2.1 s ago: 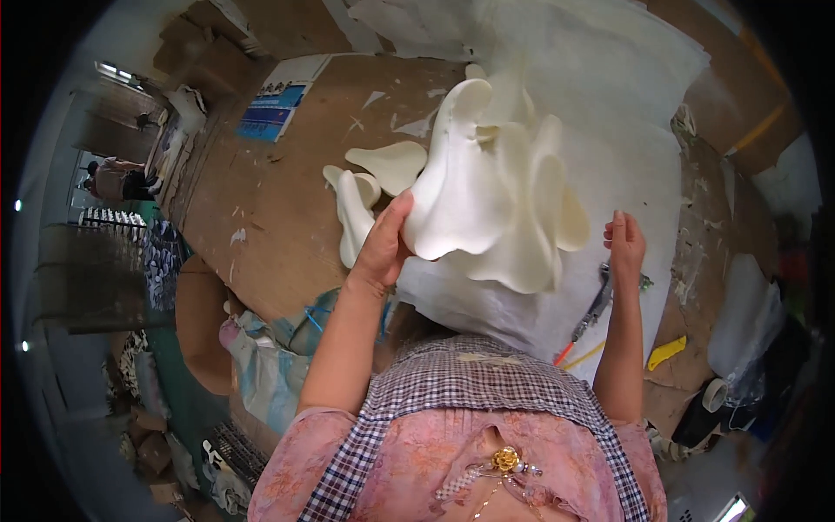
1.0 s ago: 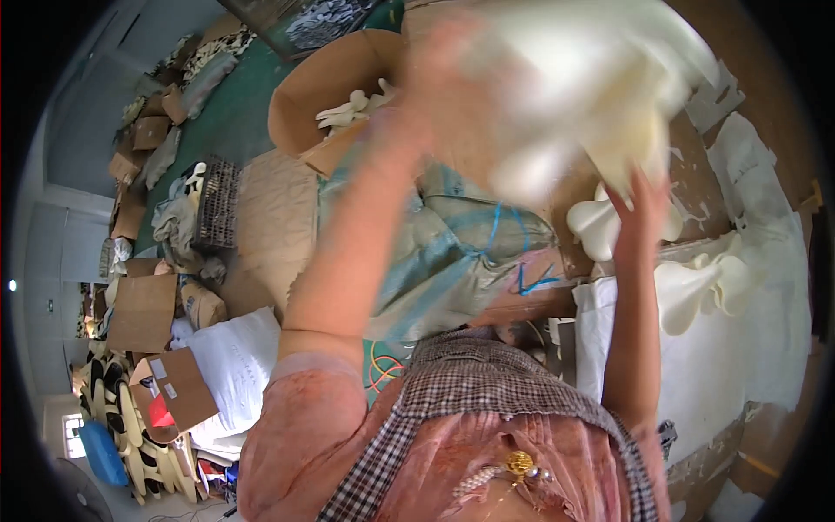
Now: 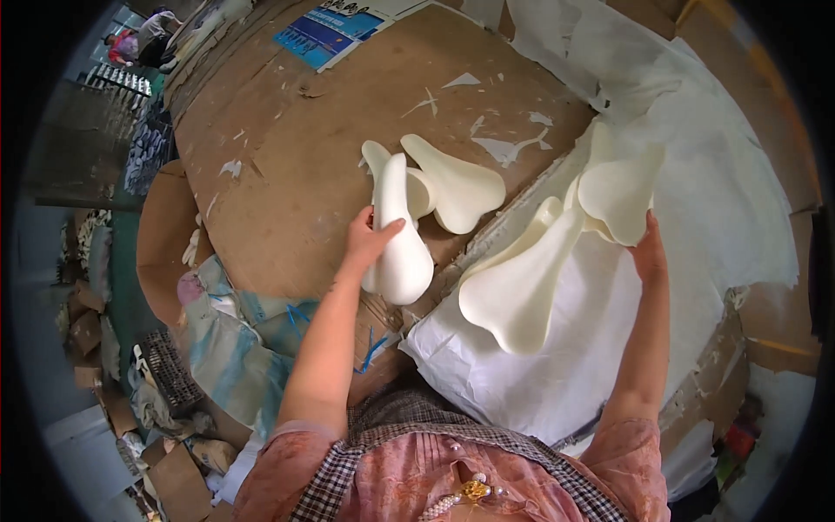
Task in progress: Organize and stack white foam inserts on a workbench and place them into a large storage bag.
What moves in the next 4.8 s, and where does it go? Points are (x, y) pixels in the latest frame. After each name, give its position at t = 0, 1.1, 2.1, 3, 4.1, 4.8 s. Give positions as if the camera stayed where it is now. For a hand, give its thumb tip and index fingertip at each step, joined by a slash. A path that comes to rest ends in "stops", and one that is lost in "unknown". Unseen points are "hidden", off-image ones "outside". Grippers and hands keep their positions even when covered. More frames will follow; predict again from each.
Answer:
green striped woven sack: (241, 346) (241, 346) (259, 359) (259, 379) (246, 375) (246, 375)
small bunch of white foam inserts: (417, 209) (452, 210) hidden hidden hidden hidden
small bunch of white foam inserts: (574, 235) (540, 159) hidden hidden hidden hidden
white foam insert: hidden hidden hidden (276, 396) (242, 389) (353, 229)
left hand: (399, 223)/(384, 211) (417, 172)/(429, 165) (277, 350)/(283, 344) (226, 445)/(227, 441) (258, 416)/(207, 391) (432, 312)/(302, 213)
right hand: (653, 212)/(637, 204) (511, 221)/(543, 191) (322, 369)/(314, 353) (308, 435)/(303, 418) (253, 392)/(223, 385) (360, 340)/(367, 249)

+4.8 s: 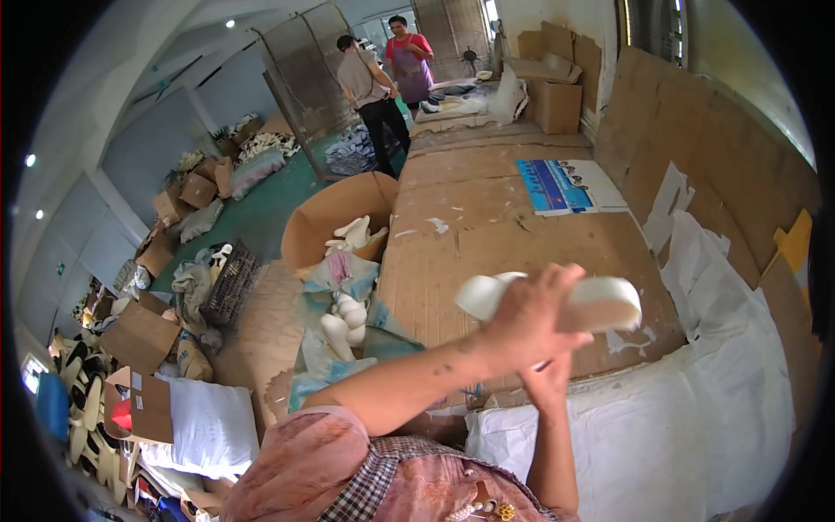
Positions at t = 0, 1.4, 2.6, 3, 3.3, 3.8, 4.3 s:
white foam insert: (555, 303) (727, 379) stops
white foam insert: hidden hidden (523, 378) (644, 404) hidden hidden hidden
long nested stack of foam inserts: (326, 358) (326, 358) (326, 358) (326, 358) (326, 358) (327, 376) (329, 377)
left hand: (581, 337)/(579, 270) (338, 341)/(335, 335) (364, 360)/(365, 362) (350, 339)/(350, 341) (336, 333)/(337, 334) (338, 328)/(340, 314) (353, 334)/(356, 324)
right hand: (510, 357)/(543, 321) (373, 341)/(372, 332) (528, 420)/(546, 409) (666, 397)/(669, 386) (343, 368)/(344, 362) (349, 367)/(363, 376) (339, 367)/(358, 377)

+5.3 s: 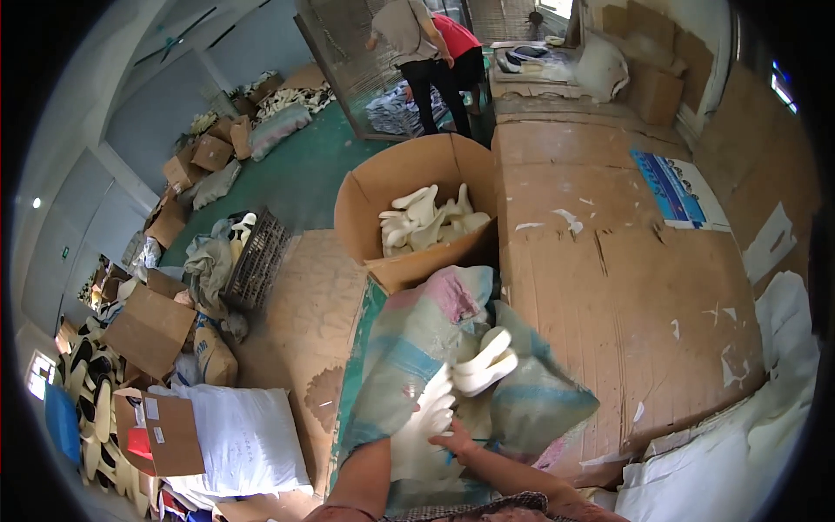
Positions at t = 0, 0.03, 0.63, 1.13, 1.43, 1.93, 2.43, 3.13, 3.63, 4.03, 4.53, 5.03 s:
green striped woven sack: (450, 378) (450, 378) (450, 378) (450, 378) (450, 378) (450, 378) (450, 378) (450, 378) (450, 378) (427, 385) (422, 380) (429, 361)
long nested stack of foam inserts: (424, 424) (420, 421) (560, 395) hidden (748, 459) (740, 449) stops
left hand: (413, 399)/(406, 366) (412, 407)/(405, 375) (527, 374)/(531, 321) unknown
right hand: (428, 439)/(438, 423) (426, 440)/(436, 422) (552, 426)/(581, 396) unknown

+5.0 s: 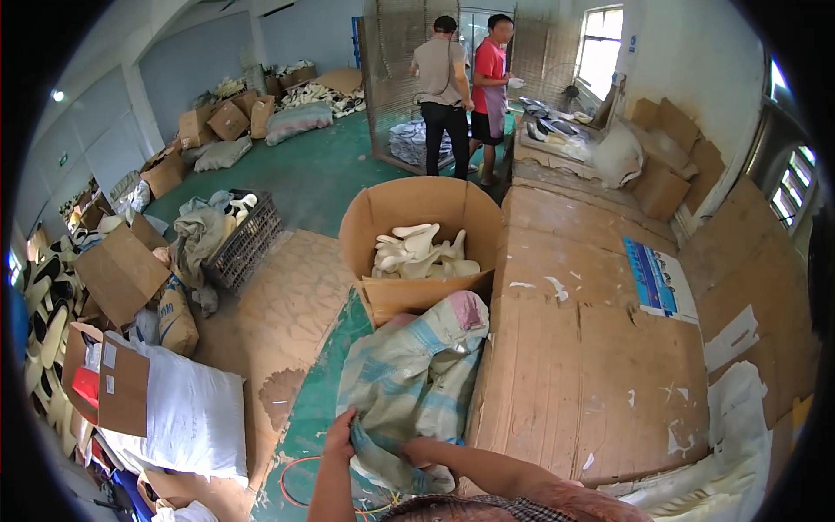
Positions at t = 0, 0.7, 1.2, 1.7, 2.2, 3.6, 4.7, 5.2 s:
green striped woven sack: (411, 385) (430, 404) (430, 398) (427, 395) (411, 402) (423, 427) (417, 415) (416, 408)
left hand: (351, 407)/(363, 407) (452, 438)/(457, 425) (423, 475)/(425, 456) (448, 478)/(446, 462) (459, 480)/(455, 473) (437, 481)/(442, 459) (360, 440)/(362, 438) (407, 463)/(390, 456)
right hand: (411, 461)/(401, 454) (499, 469)/(501, 462) (493, 459)/(493, 457) (498, 444)/(501, 447) (469, 421)/(488, 429) (555, 453)/(550, 446) (465, 470)/(471, 460) (476, 441)/(491, 428)

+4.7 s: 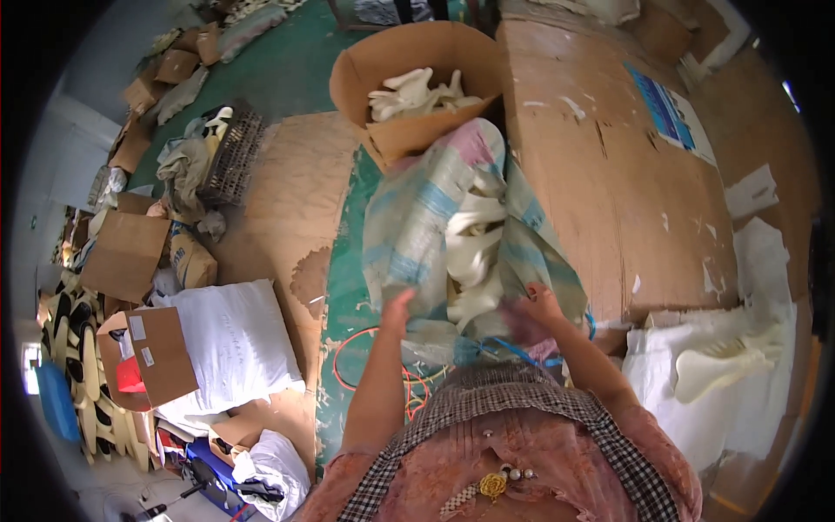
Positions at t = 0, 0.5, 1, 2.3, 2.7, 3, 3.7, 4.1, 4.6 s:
green striped woven sack: (463, 248) (459, 250) (447, 231) (453, 257) (472, 237) stops
short nested stack of foam inserts: hidden hidden hidden (466, 224) (480, 220) (474, 229) (458, 260) (522, 220) (775, 440)
left hand: (409, 291)/(409, 290) (459, 309)/(440, 306) (366, 271)/(369, 266) (341, 315)/(337, 316) (416, 265)/(418, 272) (479, 233)/(472, 224) (447, 256)/(434, 244) (374, 255)/(375, 255) (440, 216)/(438, 214)
right hand: (521, 305)/(524, 294) (524, 274)/(536, 259) (496, 232)/(485, 221) (538, 240)/(536, 219) (496, 214)/(495, 223) (490, 237)/(485, 246) (480, 252)/(486, 261) (534, 242)/(550, 212) unknown

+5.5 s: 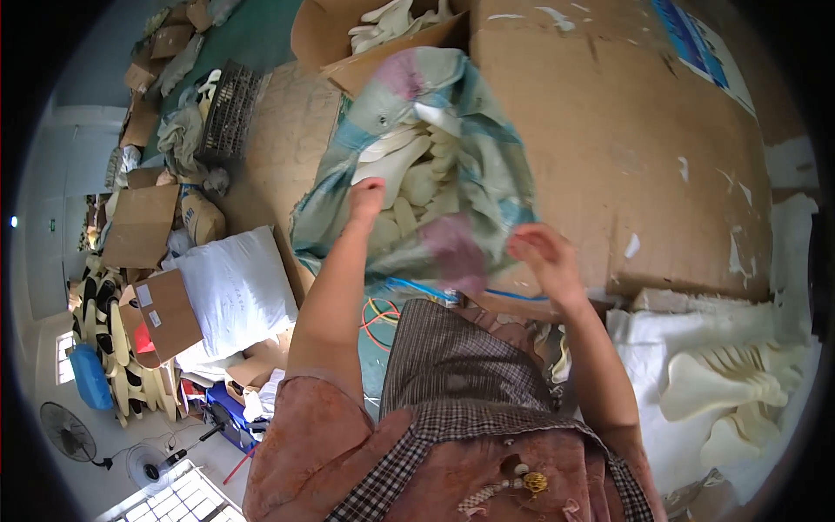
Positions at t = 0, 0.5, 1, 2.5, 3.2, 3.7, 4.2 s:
fanned stack of foam inserts: hidden (451, 153) (461, 153) (432, 216) (433, 218) (468, 226) (518, 241)
handful of white foam inserts: hidden (404, 174) (410, 173) hidden (390, 188) (391, 198) (396, 167)
left hand: (382, 188)/(383, 182) (416, 152)/(409, 127) (417, 157)/(414, 121) (382, 241)/(372, 203) (383, 208)/(385, 182) (392, 188)/(390, 170) (394, 148)/(384, 133)
right hand: (519, 246)/(517, 235) (446, 161)/(471, 170) (453, 134)/(484, 146) (436, 204)/(440, 206) (453, 280)/(473, 268) (521, 313)/(553, 265) (569, 343)/(613, 292)

